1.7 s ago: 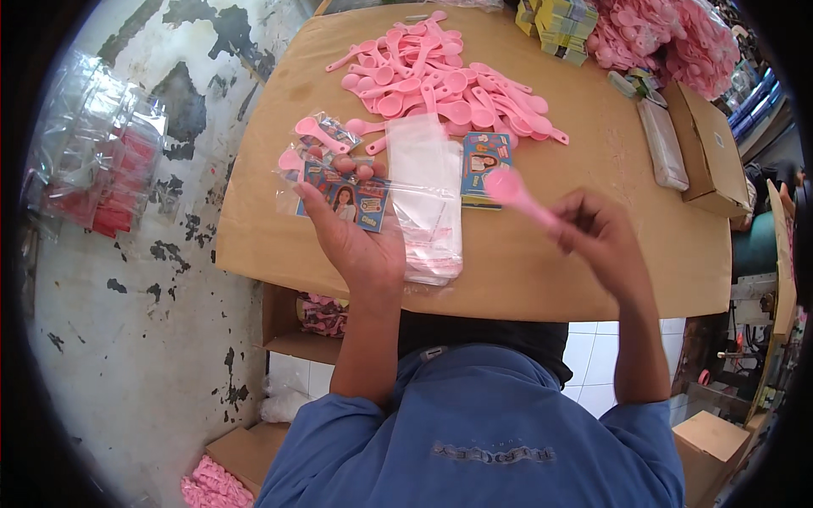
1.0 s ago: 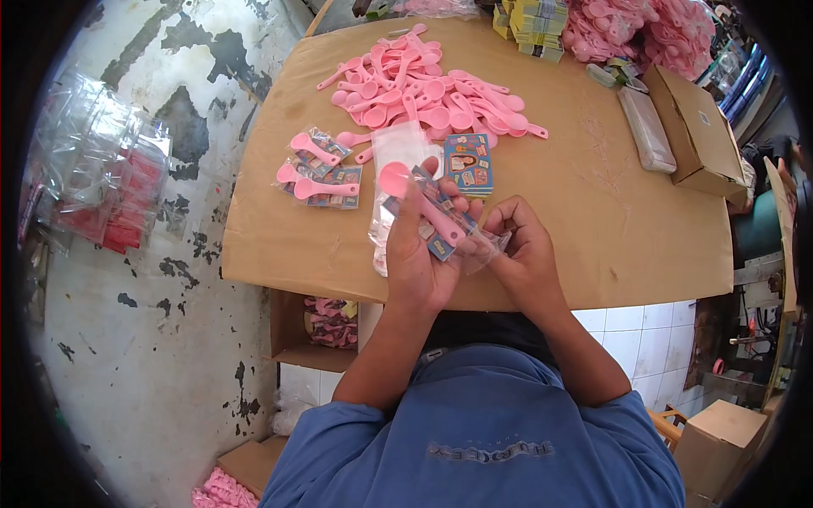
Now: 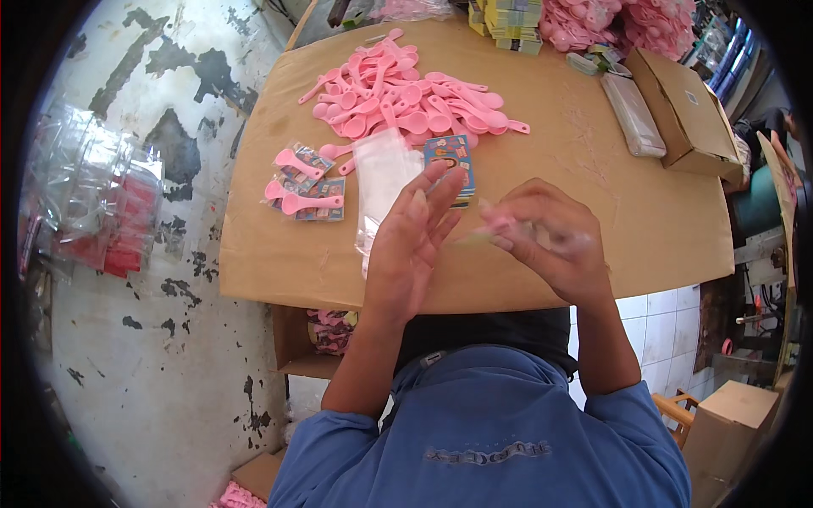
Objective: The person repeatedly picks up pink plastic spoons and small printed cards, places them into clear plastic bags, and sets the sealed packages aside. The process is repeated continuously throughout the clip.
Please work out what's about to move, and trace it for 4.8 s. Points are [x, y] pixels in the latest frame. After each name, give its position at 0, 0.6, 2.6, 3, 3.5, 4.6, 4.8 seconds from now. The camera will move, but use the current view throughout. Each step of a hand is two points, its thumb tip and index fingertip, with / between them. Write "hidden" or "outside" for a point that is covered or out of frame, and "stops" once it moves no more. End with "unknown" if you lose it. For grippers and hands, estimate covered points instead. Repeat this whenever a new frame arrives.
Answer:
pink plastic spoon: [514, 226] hidden hidden hidden [291, 178] [277, 190] [277, 190]
clear plastic bag with printed card: [521, 231] [479, 254] [500, 248] [495, 239] [297, 175] [277, 194] [277, 194]
clear plastic bag: hidden hidden hidden hidden [389, 205] [314, 182] [336, 180]
blue printed card: [450, 159] [450, 159] [450, 159] [450, 159] [450, 159] [454, 229] [550, 172]
left hand: [426, 205]/[443, 170] [481, 236]/[469, 177] [456, 230]/[459, 216] [485, 238]/[469, 188] [291, 195]/[287, 171] [326, 189]/[335, 183] [346, 182]/[353, 174]
right hand: [495, 249]/[487, 207] [507, 197]/[511, 179] [528, 217]/[519, 216] [519, 223]/[529, 190] [509, 199]/[511, 188] [485, 228]/[480, 226] [557, 194]/[556, 185]

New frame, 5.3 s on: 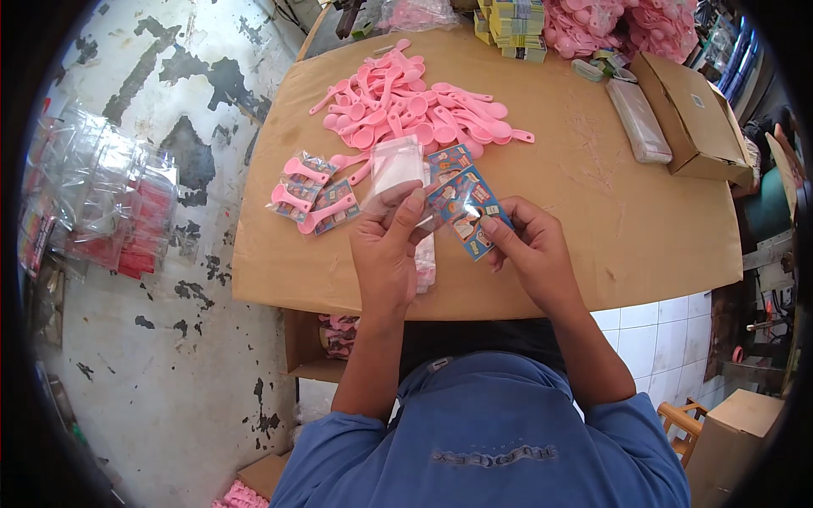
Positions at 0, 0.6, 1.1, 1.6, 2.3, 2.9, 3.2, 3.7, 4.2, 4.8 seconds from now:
clear plastic bag: [404, 203] [445, 201] [443, 234] [384, 236] [365, 250] [357, 236] [362, 228] [416, 229] [451, 230] [452, 241]
blue printed card: [469, 211] [444, 203] [438, 232] [380, 230] [362, 245] [354, 233] [354, 224] [403, 224] [444, 225] [438, 227]
pink plastic spoon: hidden hidden hidden hidden hidden [516, 185] [520, 219] [474, 242] [436, 218] [432, 211]
left hand: [413, 194]/[418, 183] [453, 216]/[450, 193] [430, 208]/[409, 151] [340, 201]/[352, 181] [327, 225]/[342, 201] [312, 217]/[329, 191] [301, 214]/[322, 178] [356, 207]/[383, 170] [397, 194]/[431, 169] [419, 189]/[449, 166]
right hand: [489, 222]/[481, 225] [481, 219]/[480, 207] [461, 243]/[461, 241] [470, 235]/[472, 227] [471, 99]/[478, 98] [530, 194]/[524, 170] [533, 234]/[539, 223] [491, 259]/[491, 246] [488, 254]/[493, 240] [508, 257]/[487, 245]

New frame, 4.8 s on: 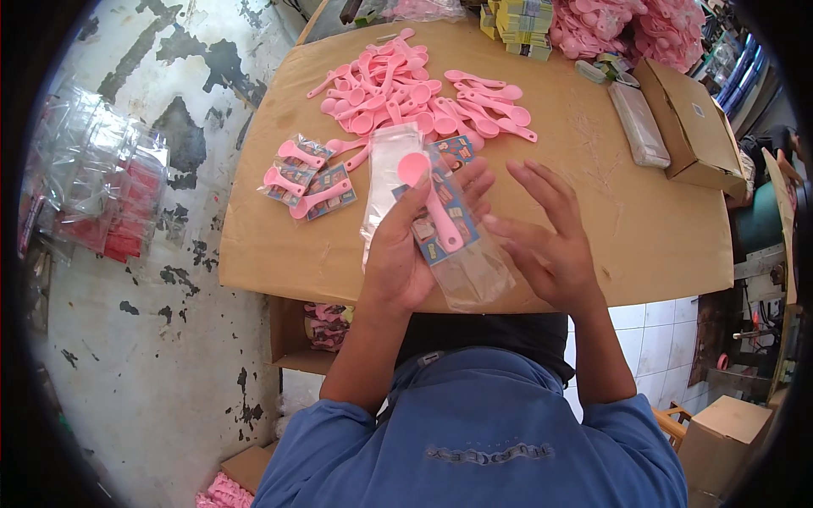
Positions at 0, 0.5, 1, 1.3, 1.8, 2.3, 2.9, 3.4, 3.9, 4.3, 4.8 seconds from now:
clear plastic bag: [451, 231] [485, 230] [478, 250] [480, 258] [466, 246] [481, 245] [481, 249] [309, 156] [304, 161] stops
blue printed card: [437, 216] [483, 237] [477, 263] [475, 263] [466, 251] [480, 248] [481, 251] [314, 158] [305, 165] stops
pink plastic spoon: [431, 199] [483, 277] hidden hidden hidden hidden hidden [297, 143] [300, 161] stops
clear plastic bag: hidden hidden hidden hidden hidden hidden hidden [395, 201] [399, 200] [321, 156] [360, 184]
blue printed card: [453, 154] [453, 154] [453, 154] [453, 154] [453, 154] [453, 154] [453, 154] [453, 154] [456, 165] [500, 144] [449, 211]
left hand: [421, 175]/[451, 154] [469, 219]/[472, 176] [482, 240]/[469, 184] [476, 255]/[470, 198] [470, 228]/[471, 209] [452, 229]/[458, 213] [463, 245]/[460, 211] [314, 189]/[319, 158] [390, 192]/[370, 199] [355, 183]/[352, 179] [379, 183]/[378, 171]
right hand: [508, 249]/[488, 236] [504, 230]/[506, 182] [506, 207]/[511, 182] [509, 199]/[513, 183] [567, 204]/[565, 191] [513, 218]/[504, 212] [507, 239]/[514, 223] [506, 196]/[511, 188] [469, 180]/[489, 183] [512, 159]/[513, 151] [469, 226]/[465, 227]

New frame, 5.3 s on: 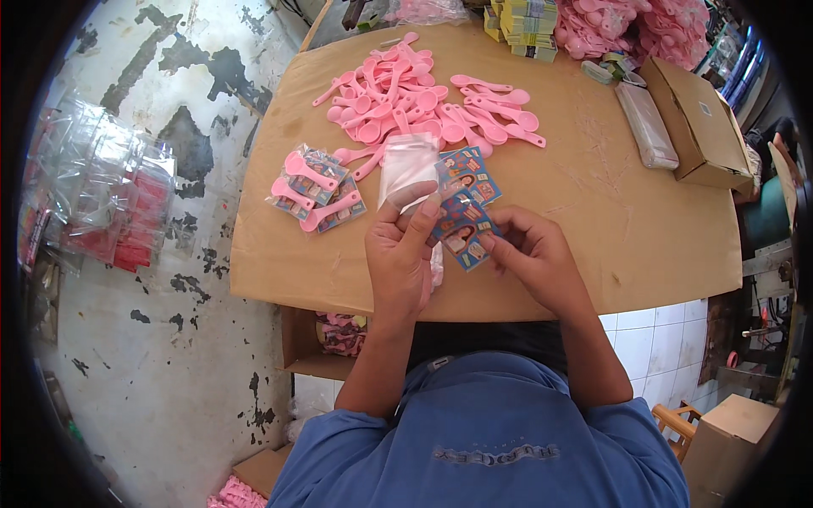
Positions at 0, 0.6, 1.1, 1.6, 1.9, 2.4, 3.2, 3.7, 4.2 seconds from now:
clear plastic bag: [417, 203] [456, 210] [447, 238] [390, 237] [392, 247] [375, 245] [420, 231] [447, 235] [449, 247]
blue printed card: [462, 229] [457, 223] [438, 237] [385, 234] [385, 238] [374, 239] [413, 228] [439, 228] [436, 230]
pink plastic spoon: hidden hidden hidden hidden hidden [519, 95] [427, 235] [430, 214] [429, 217]
left hand: [428, 201]/[430, 181] [456, 218]/[439, 172] [442, 220]/[421, 156] [355, 196]/[365, 172] [342, 204]/[359, 180] [334, 210]/[351, 186] [360, 204]/[387, 175] [419, 199]/[446, 179] [423, 197]/[455, 172]
right hand: [484, 239]/[478, 232] [482, 234]/[474, 222] [466, 247]/[479, 251] [493, 221]/[498, 208] [508, 99]/[503, 90] [511, 81]/[511, 74] [479, 254]/[484, 246] [470, 255]/[489, 220] [511, 246]/[489, 235]

